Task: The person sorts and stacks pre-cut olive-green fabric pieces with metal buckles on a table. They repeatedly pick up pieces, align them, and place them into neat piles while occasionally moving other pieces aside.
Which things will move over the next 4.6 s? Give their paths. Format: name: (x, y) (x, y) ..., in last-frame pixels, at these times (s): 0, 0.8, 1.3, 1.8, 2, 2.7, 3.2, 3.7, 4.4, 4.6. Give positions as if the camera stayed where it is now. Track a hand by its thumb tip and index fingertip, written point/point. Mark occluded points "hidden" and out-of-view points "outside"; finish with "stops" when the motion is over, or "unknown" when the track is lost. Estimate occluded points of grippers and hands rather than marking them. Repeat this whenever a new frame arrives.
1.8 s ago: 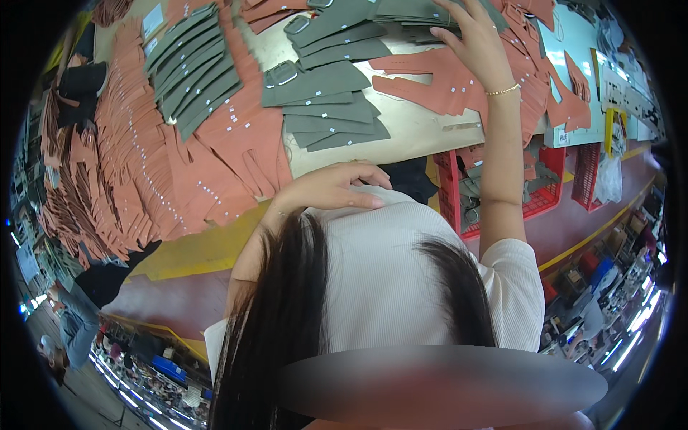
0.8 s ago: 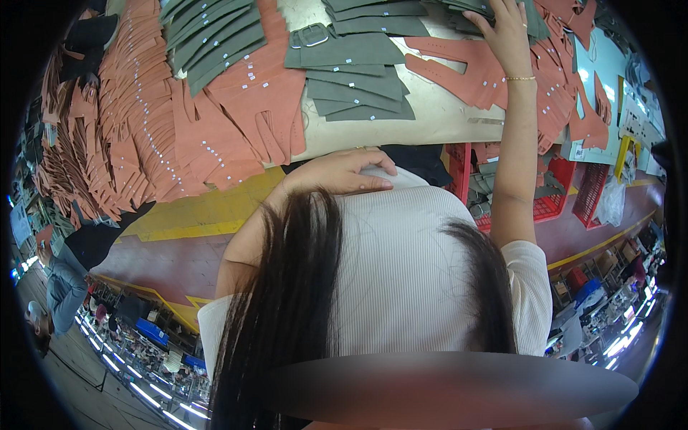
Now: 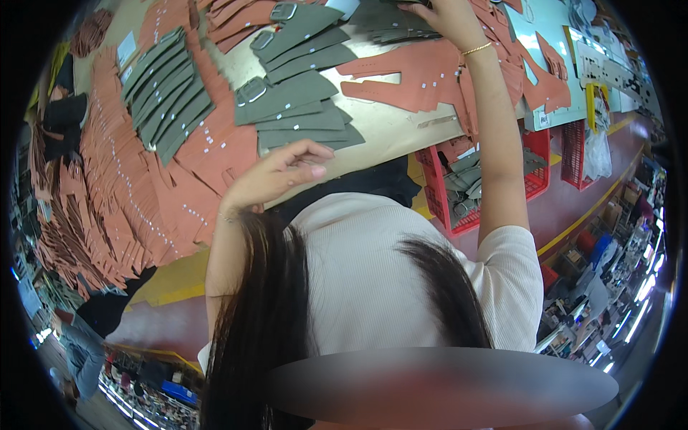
stack of olive-green fabric pieces: (398, 11) outside outside outside outside outside outside outside stops
left hand: (320, 173)/(330, 159) outside outside (369, 7)/outside (364, 3)/outside (357, 7)/outside (357, 2)/outside outside outside outside
right hand: (408, 6)/outside outside outside outside outside outside outside outside outside (421, 0)/outside

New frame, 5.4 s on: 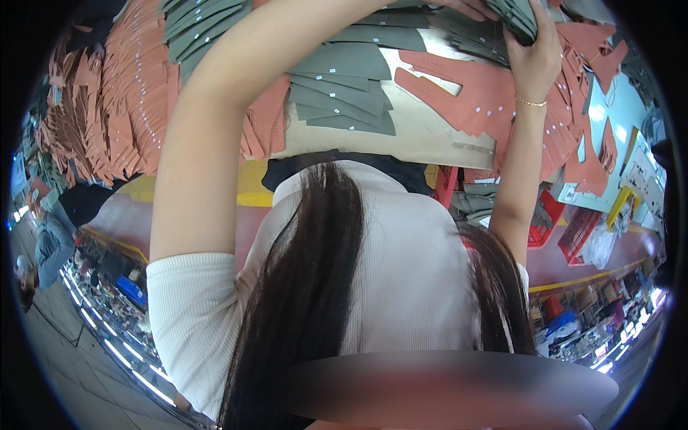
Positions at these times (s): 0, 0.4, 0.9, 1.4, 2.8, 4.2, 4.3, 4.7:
stack of olive-green fabric pieces: (514, 16) (625, 113) (625, 159) (623, 149) hidden (466, 38) (469, 34) (451, 34)
yellow rubber band: hidden hidden (639, 159) (635, 149) hidden (529, 80) (528, 64) (565, 44)
left hand: outside outside/(431, 5) (466, 7)/outside outside unknown
right hand: (514, 26)/(538, 1) (622, 90)/(643, 109) (631, 177)/(645, 186) (624, 182)/(640, 187) unknown

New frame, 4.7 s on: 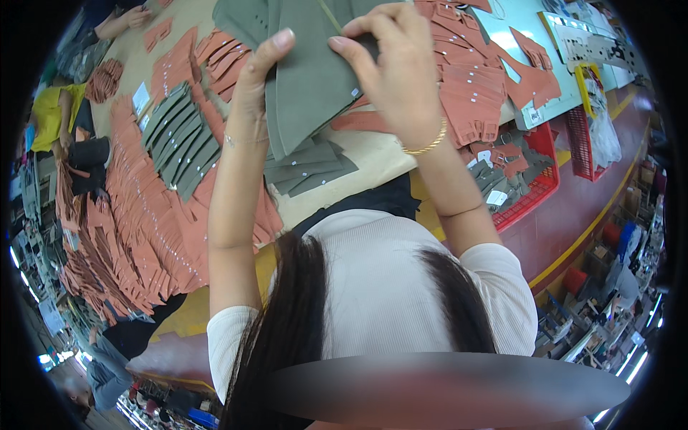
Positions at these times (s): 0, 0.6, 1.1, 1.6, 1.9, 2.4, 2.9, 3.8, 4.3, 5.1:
stack of olive-green fabric pieces: (312, 70) (272, 142) (306, 122) (296, 106) (279, 94) (239, 83) (282, 87) (98, 230) (106, 255) (104, 259)
yellow rubber band: (331, 19) (289, 82) (415, 80) (415, 80) (415, 80) (415, 80) (415, 80) hidden hidden hidden
left hand: (288, 42)/(306, 39) (215, 165)/(245, 131) (254, 143)/(269, 104) (246, 127)/(260, 95) (232, 114)/(251, 89) (212, 98)/(231, 69) (224, 96)/(244, 73) (113, 289)/(85, 237) (129, 316)/(90, 262) (129, 314)/(86, 255)
right hand: (339, 45)/(358, 26) (347, 82)/(353, 76) (420, 49)/(433, 41) (377, 68)/(368, 97) (363, 46)/(337, 84) (241, 83)/(240, 53) unknown

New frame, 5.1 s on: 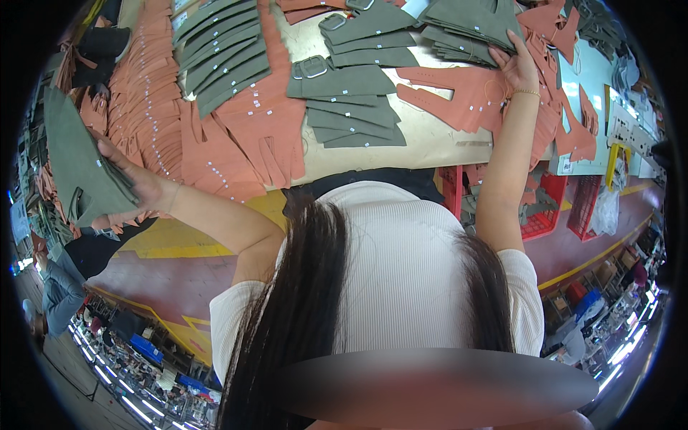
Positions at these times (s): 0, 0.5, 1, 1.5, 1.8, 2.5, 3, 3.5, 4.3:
stack of olive-green fabric pieces: (86, 167) (87, 172) (90, 183) (117, 139) (154, 92) (282, 96) (275, 93) (282, 95) (261, 92)
left hand: (102, 242)/(66, 159) (113, 261)/(63, 168) (114, 248)/(73, 181) (108, 204)/(96, 155) (109, 157)/(124, 85) (189, 76)/(244, 29) (181, 77)/(233, 29) (173, 81)/(222, 33) (157, 99)/(202, 41)
right hand: (508, 33)/(502, 29) (511, 35)/(506, 32) (516, 38)/(510, 35) (518, 35)/(510, 32) (521, 20)/(547, 20) (338, 111)/(323, 75) (322, 104)/(310, 76) (312, 77)/(333, 63) (294, 64)/(289, 60)

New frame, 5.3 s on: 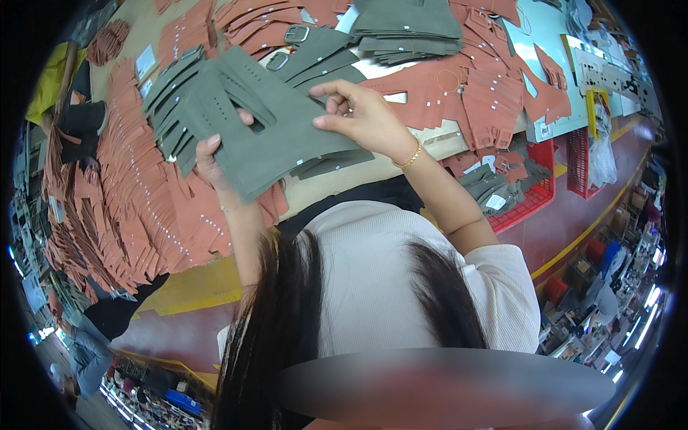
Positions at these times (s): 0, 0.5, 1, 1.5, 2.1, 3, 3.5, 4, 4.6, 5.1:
stack of olive-green fabric pieces: (258, 118) (266, 119) (270, 122) (286, 118) (324, 63) (316, 94) (339, 90) (340, 109) (312, 80) (305, 95)
single olive-green slotted fabric piece: (274, 145) (415, 106) (415, 111) (392, 121) stops
left hand: (210, 140)/(227, 100) (203, 130)/(226, 97) (206, 130)/(225, 98) (234, 119)/(254, 94) (341, 147)/(334, 94) (267, 106)/(306, 89) (304, 105)/(315, 92) (327, 130)/(317, 106) (289, 92)/(289, 75) (277, 99)/(279, 81)
right hand: (317, 124)/(315, 101) (444, 106)/(440, 98) (441, 110)/(442, 102) (400, 93)/(395, 77) (376, 76)/(318, 79) (347, 129)/(381, 51) (357, 106)/(376, 55) (402, 104)/(362, 92) (355, 74)/(338, 64) (344, 60)/(334, 54)

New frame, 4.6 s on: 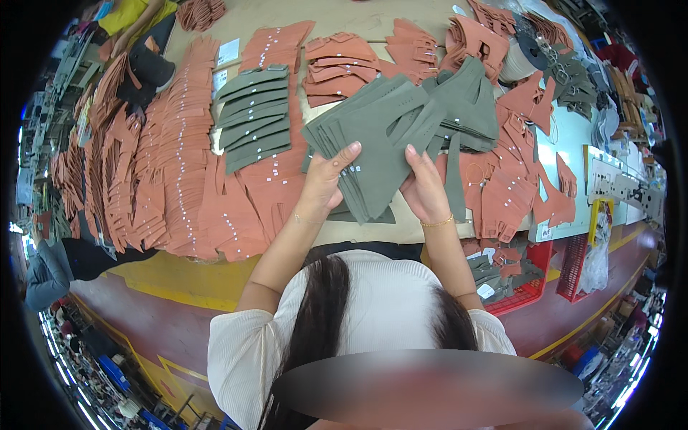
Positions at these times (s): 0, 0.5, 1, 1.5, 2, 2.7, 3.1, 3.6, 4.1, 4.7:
stack of olive-green fabric pieces: (374, 140) (364, 150) (364, 137) (372, 124) (381, 126) (380, 118) (378, 122) (377, 123) (367, 136) (363, 145)
left hand: (355, 143)/(356, 128) (344, 144)/(348, 130) (318, 125)/(343, 118) (316, 118)/(340, 113) (342, 129)/(356, 119) (321, 125)/(345, 113) (321, 126)/(342, 112) (287, 119)/(341, 109) (331, 137)/(351, 137) (323, 136)/(345, 134)
right hand: (408, 148)/(396, 134) (404, 133)/(396, 124) (396, 119)/(392, 109) (403, 105)/(402, 94) (394, 120)/(405, 97) (399, 105)/(417, 84) (398, 105)/(415, 85) (401, 106)/(415, 85) (381, 123)/(402, 87) (381, 103)/(393, 92)

